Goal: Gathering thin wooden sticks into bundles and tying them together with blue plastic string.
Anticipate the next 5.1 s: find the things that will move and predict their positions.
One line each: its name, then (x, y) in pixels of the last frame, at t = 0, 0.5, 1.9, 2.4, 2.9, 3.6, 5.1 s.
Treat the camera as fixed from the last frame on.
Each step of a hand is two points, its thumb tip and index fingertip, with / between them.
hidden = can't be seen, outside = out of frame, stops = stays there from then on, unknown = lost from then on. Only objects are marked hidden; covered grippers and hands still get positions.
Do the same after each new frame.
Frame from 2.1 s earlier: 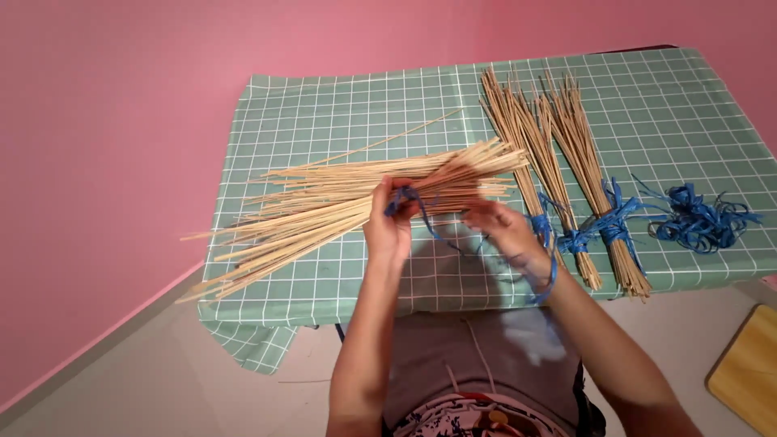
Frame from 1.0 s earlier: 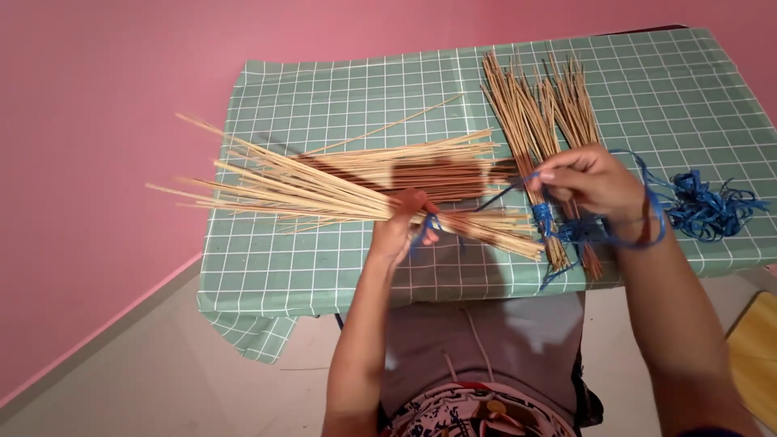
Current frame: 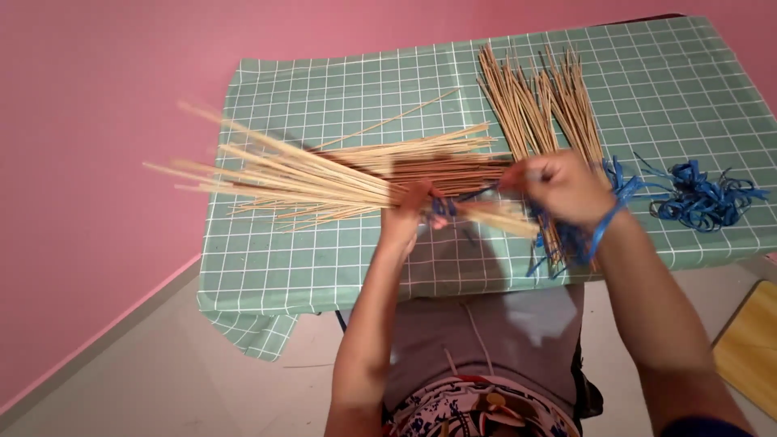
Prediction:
bundle of thin wooden sticks: (362, 192) (376, 192) (372, 192) (373, 200) (358, 185) (364, 188) (378, 206)
blue plastic string: (452, 206) (434, 210) (461, 223) (422, 200) (440, 192) (449, 198) (451, 198)
left hand: (423, 180)/(436, 193) (402, 177)/(418, 193) (425, 196)/(433, 201) (386, 169)/(397, 182) (403, 168)/(417, 179) (415, 172)/(426, 187) (402, 178)/(421, 190)
right hand: (511, 180)/(516, 194) (502, 190)/(497, 185) (515, 172)/(505, 176) (483, 204)/(482, 197) (461, 239)/(448, 229) (472, 247)/(482, 248) (482, 218)/(491, 224)

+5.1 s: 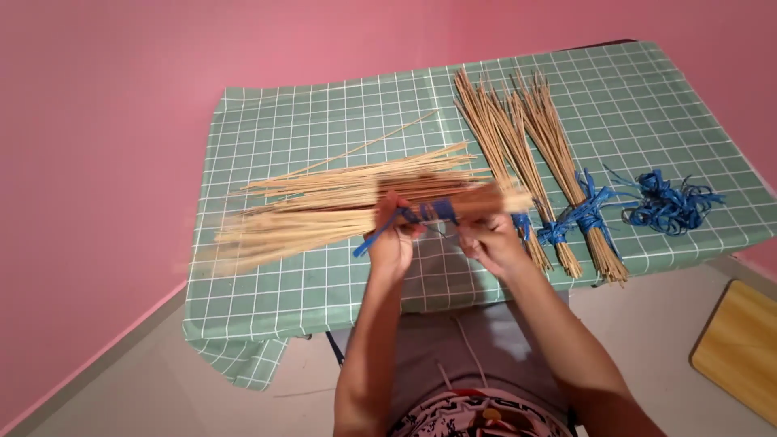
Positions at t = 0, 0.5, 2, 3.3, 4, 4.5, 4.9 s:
bundle of thin wooden sticks: (362, 222) (357, 225) (359, 221) (350, 214) (374, 188) (373, 192) (370, 194)
blue plastic string: (432, 211) (446, 223) (450, 221) (450, 222) (469, 208) (462, 208) (459, 209)
left hand: (384, 194)/(402, 204) (404, 206)/(418, 216) (454, 233)/(435, 213) (439, 234)/(432, 202) (436, 246)/(438, 244) (439, 236)/(427, 233) (434, 229)/(412, 227)
right hand: (462, 229)/(471, 234) (458, 210)/(467, 209) (453, 189)/(465, 183) (451, 190)/(459, 191) (485, 177)/(492, 179) (476, 181)/(484, 184) (471, 179)/(477, 187)

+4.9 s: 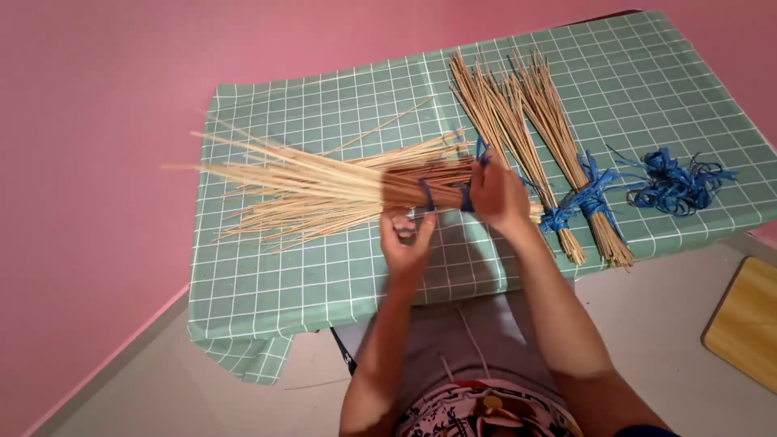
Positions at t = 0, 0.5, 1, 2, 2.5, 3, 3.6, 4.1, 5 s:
bundle of thin wooden sticks: (367, 186) (387, 138) (384, 151) (333, 213) (330, 217) (338, 211) (339, 220) (336, 209) (340, 216)
blue plastic string: (459, 198) (470, 172) (467, 180) (431, 214) (432, 219) (435, 217) (437, 222) (439, 219) (446, 216)
left hand: (433, 219)/(411, 218) (437, 282)/(429, 292) (378, 210)/(381, 189) (424, 198)/(425, 191) (424, 229)/(413, 187) (434, 233)/(395, 181) (452, 236)/(432, 206) (432, 229)/(422, 222) (445, 227)/(433, 207)
right hand: (470, 167)/(477, 174) (502, 135)/(507, 138) (487, 142)/(493, 139) (430, 181)/(446, 172) (434, 187)/(449, 178) (440, 188)/(454, 178) (441, 188)/(453, 183) (448, 184)/(455, 185) (445, 195)/(456, 189)

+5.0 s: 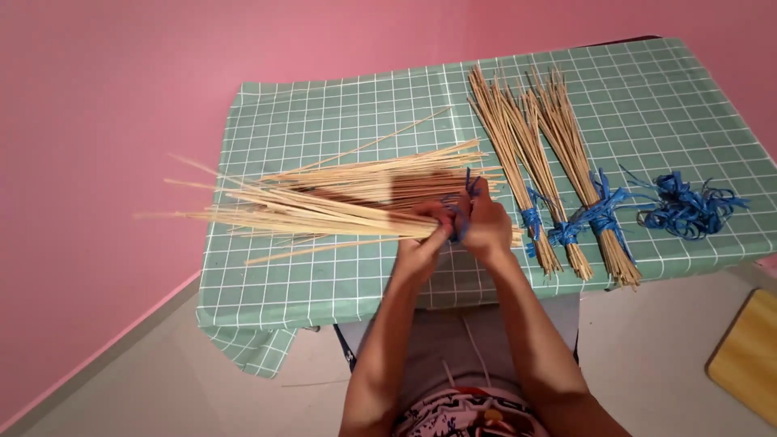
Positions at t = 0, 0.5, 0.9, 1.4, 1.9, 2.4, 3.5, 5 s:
bundle of thin wooden sticks: (352, 217) (359, 207) (351, 201) (359, 208) (363, 219) (360, 213) (363, 216) (348, 207)
blue plastic string: (458, 223) (455, 225) (453, 222) (451, 221) (446, 220) (447, 215) (442, 223) (438, 228)
left hand: (457, 234)/(446, 213) (454, 240)/(444, 235) (447, 234)/(443, 228) (441, 225)/(435, 212) (453, 227)/(435, 207) (443, 235)/(423, 209) (433, 209)/(433, 203) (429, 198)/(429, 198)
right hand: (458, 202)/(469, 197) (472, 190)/(481, 185) (468, 191)/(481, 183) (468, 193)/(480, 187) (461, 185)/(473, 181) (463, 181)/(469, 184) (453, 193)/(460, 190) (439, 217)/(438, 207)

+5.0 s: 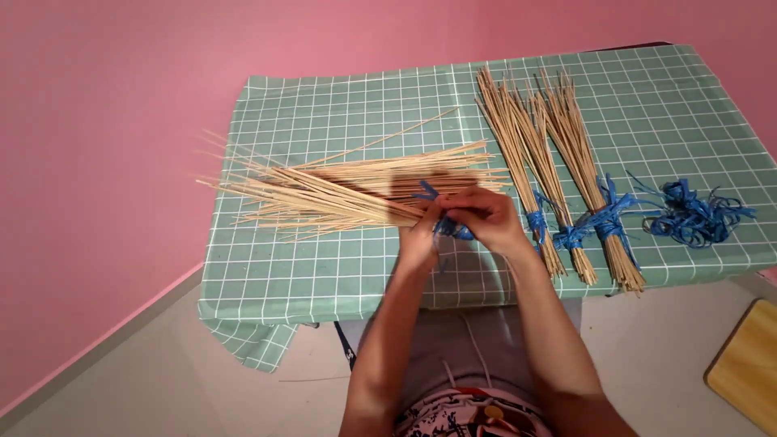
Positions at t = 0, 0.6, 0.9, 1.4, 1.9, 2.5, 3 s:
bundle of thin wooden sticks: (358, 203) (358, 190) (354, 186) (359, 196) (359, 191) (395, 155) (480, 154)
blue plastic string: (448, 227) (448, 229) (448, 229) (440, 214) (445, 218) (471, 241) (539, 232)
left hand: (440, 196)/(439, 197) (455, 198)/(445, 203) (447, 192)/(438, 204) (408, 185)/(400, 184) (417, 186)/(402, 184) (439, 191)/(440, 189) (439, 214)/(440, 180)
right hand: (450, 216)/(449, 206) (453, 206)/(451, 190) (455, 204)/(454, 195) (479, 208)/(487, 185) (480, 223)/(478, 213) (453, 257)/(463, 201) (528, 231)/(536, 195)

